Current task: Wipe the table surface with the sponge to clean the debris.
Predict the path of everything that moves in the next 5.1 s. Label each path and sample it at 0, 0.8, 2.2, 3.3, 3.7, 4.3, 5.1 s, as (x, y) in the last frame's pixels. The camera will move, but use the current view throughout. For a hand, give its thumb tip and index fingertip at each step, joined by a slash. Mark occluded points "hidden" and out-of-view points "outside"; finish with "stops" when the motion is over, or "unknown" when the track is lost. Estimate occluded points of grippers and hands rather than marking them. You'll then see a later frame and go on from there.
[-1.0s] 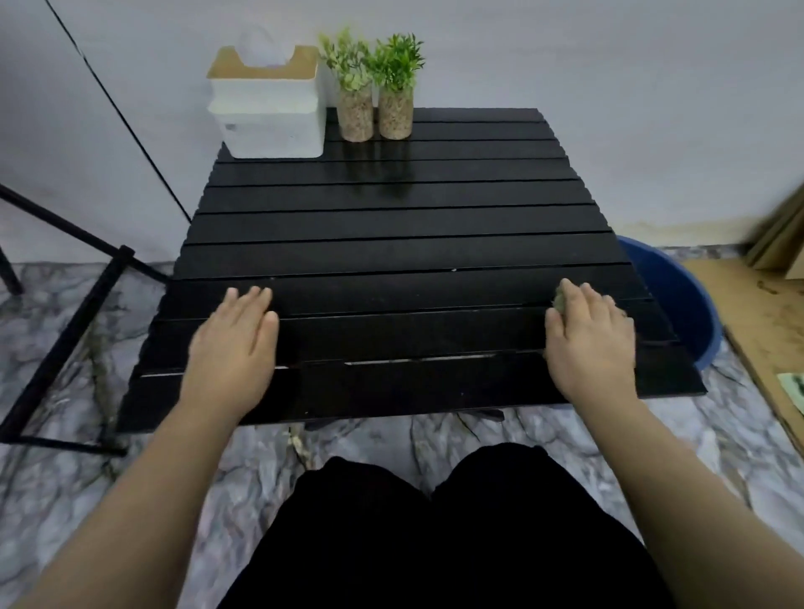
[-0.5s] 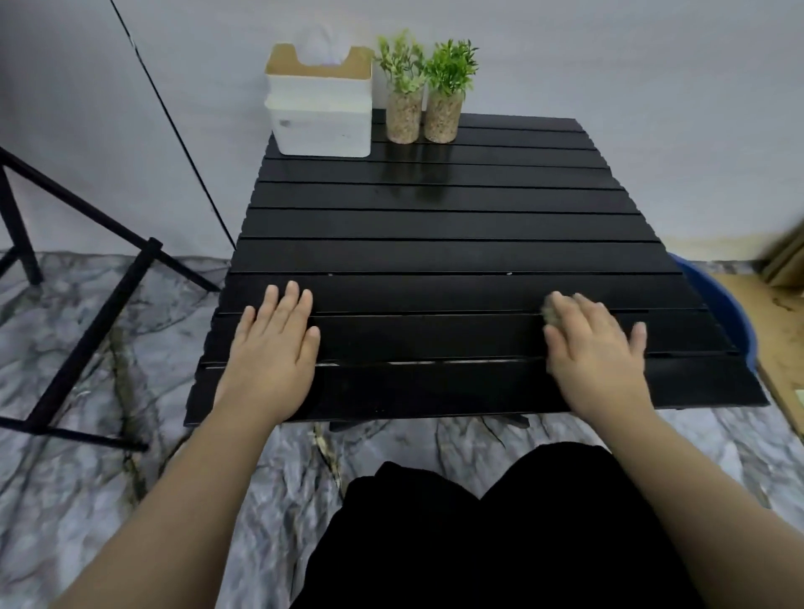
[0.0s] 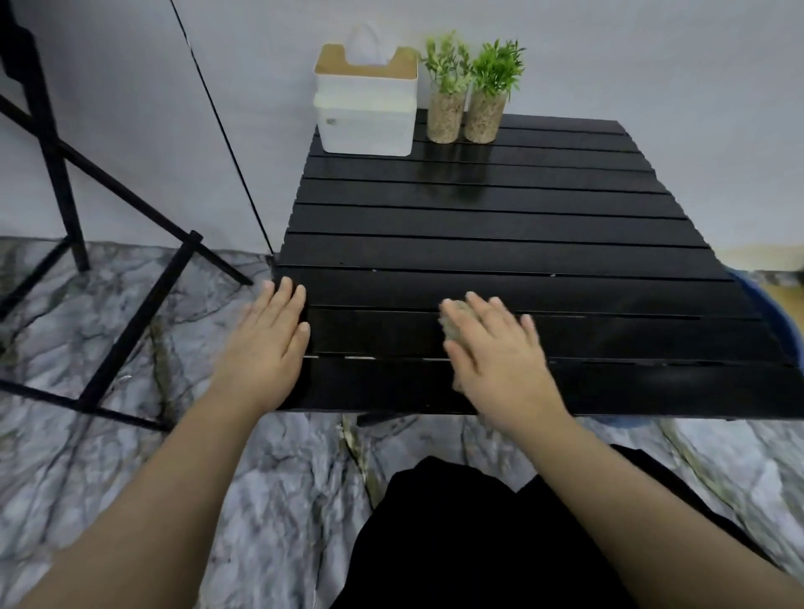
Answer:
grey-green sponge cloth: (466, 330) (482, 236) (694, 235) (563, 191) (437, 188) (504, 240) (681, 319)
left hand: (302, 318)/(297, 280) (342, 238)/(335, 208) (515, 239)/(505, 209) (344, 202)/(335, 177) (343, 201)/(335, 174) (363, 208)/(353, 185) (477, 325)/(461, 284)
right hand: (451, 339)/(449, 300) (450, 242)/(465, 215) (675, 234)/(679, 211) (535, 194)/(544, 174) (426, 192)/(423, 169) (487, 258)/(478, 224) (629, 329)/(637, 300)

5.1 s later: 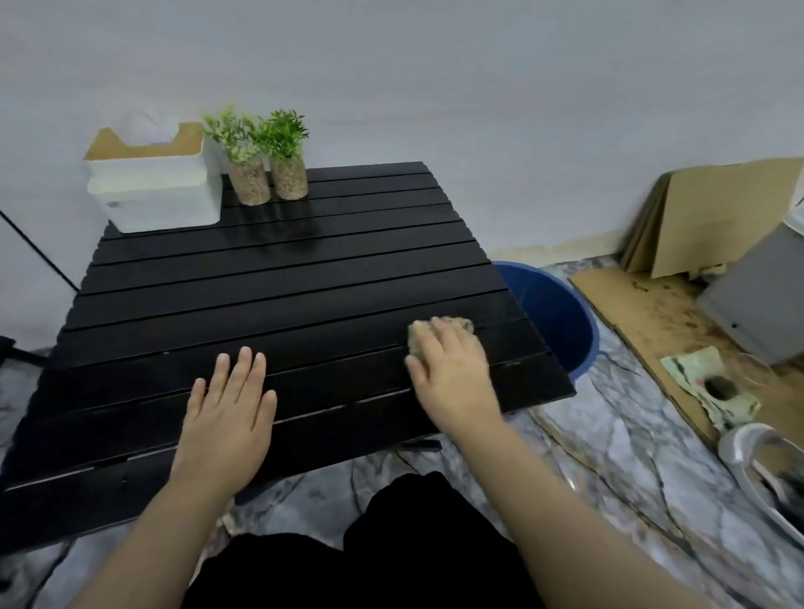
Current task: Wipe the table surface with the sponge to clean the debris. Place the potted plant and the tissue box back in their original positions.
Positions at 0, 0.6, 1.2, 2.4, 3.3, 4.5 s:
grey-green sponge cloth: (441, 340) (519, 327) (526, 325) hidden hidden hidden
pale green potted plant: (246, 164) (246, 164) (246, 164) (337, 151) (361, 125) (361, 125)
dark green potted plant: (286, 161) (286, 161) (286, 161) (401, 152) (415, 136) (415, 136)
white tissue box with wooden lid: (157, 180) (157, 180) (157, 180) (157, 180) (157, 180) (392, 180)
left hand: (267, 388)/(253, 348) (468, 343)/(446, 310) (306, 234)/(301, 212) (353, 152)/(324, 135) (203, 169)/(202, 161) (357, 144)/(353, 131)
right hand: (412, 356)/(421, 327) (500, 333)/(489, 315) (372, 236)/(365, 226) (390, 153)/(404, 142) (300, 165)/(308, 166) (449, 142)/(426, 151)

